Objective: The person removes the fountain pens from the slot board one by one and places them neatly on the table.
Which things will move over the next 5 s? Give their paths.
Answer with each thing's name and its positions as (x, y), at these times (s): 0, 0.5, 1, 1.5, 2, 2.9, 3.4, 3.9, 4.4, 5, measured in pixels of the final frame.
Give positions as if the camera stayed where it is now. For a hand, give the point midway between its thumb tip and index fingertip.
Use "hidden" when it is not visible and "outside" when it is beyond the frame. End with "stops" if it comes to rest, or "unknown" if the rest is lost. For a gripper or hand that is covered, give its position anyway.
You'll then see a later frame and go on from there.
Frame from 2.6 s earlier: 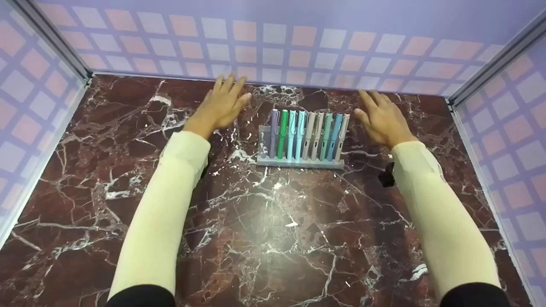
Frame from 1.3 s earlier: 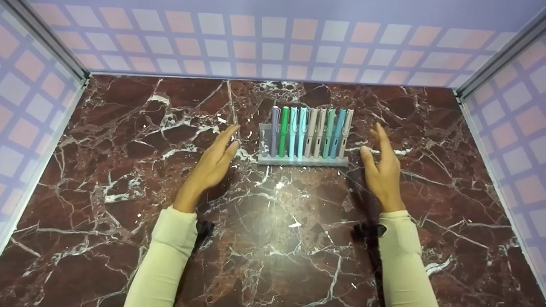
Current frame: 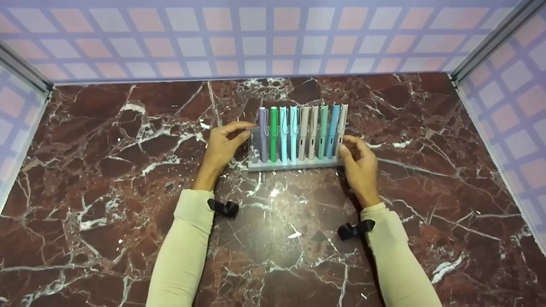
pale pink fountain pen: (341, 130) (341, 130) (342, 129) (342, 129) (342, 129) (357, 132) (358, 131) (359, 131) (362, 130) (368, 132)
right hand: (340, 139) (334, 143) (335, 143) (335, 144) (334, 144) (342, 142) (344, 140) (344, 140) (347, 140) (353, 141)

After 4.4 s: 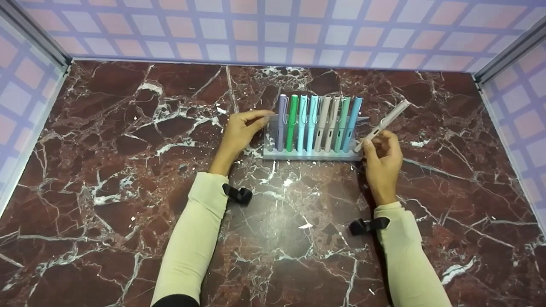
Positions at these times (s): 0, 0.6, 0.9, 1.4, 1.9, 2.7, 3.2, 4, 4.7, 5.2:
pale pink fountain pen: (382, 125) (388, 128) (387, 130) (380, 134) (375, 136) (372, 144) (367, 145) (357, 149) (347, 155) (343, 155)
right hand: (366, 134) (371, 136) (372, 138) (367, 142) (363, 140) (365, 142) (363, 141) (354, 145) (345, 150) (341, 150)

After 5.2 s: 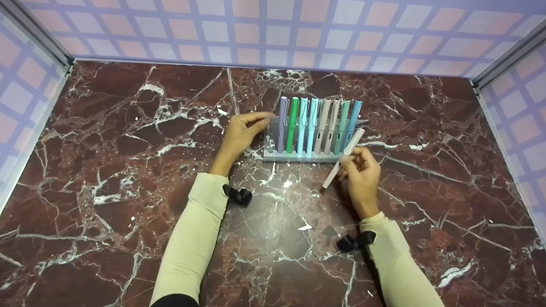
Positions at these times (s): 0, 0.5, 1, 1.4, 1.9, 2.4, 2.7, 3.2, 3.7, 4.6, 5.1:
pale pink fountain pen: (343, 158) (341, 159) (338, 161) (333, 163) (324, 167) (305, 176) (294, 182) (280, 186) (268, 191) (268, 194) (264, 196)
right hand: (340, 152) (338, 153) (336, 155) (330, 158) (321, 161) (302, 170) (292, 176) (276, 180) (265, 187) (267, 193) (262, 194)

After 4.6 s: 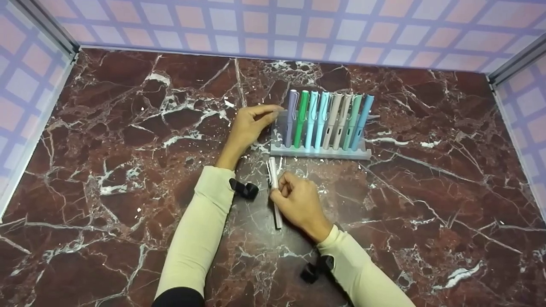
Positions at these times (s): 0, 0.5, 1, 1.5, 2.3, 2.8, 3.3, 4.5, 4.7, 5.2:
right hand: (273, 188) (268, 189) (268, 191) (266, 191) (268, 188) (297, 168) (330, 156) (353, 134) stops

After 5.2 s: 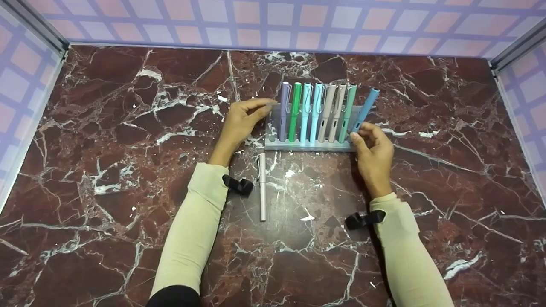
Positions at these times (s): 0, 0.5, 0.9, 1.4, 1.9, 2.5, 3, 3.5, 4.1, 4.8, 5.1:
medium blue fountain pen: (364, 113) (378, 120) (384, 118) (381, 122) (372, 133) (361, 136) (357, 137) (353, 142) (351, 143) (331, 155) (324, 159)
right hand: (352, 128) (361, 124) (366, 124) (364, 126) (359, 133) (353, 136) (351, 138) (349, 143) (346, 143) (327, 153) (318, 157)

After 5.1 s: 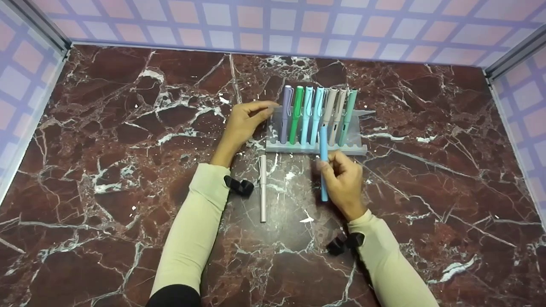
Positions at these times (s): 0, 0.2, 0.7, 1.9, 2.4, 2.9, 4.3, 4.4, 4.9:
medium blue fountain pen: (324, 162) (318, 166) (298, 180) (275, 188) stops
right hand: (319, 159) (313, 162) (294, 176) (275, 188) (273, 189) (272, 189) (348, 141) (348, 139) (338, 135)

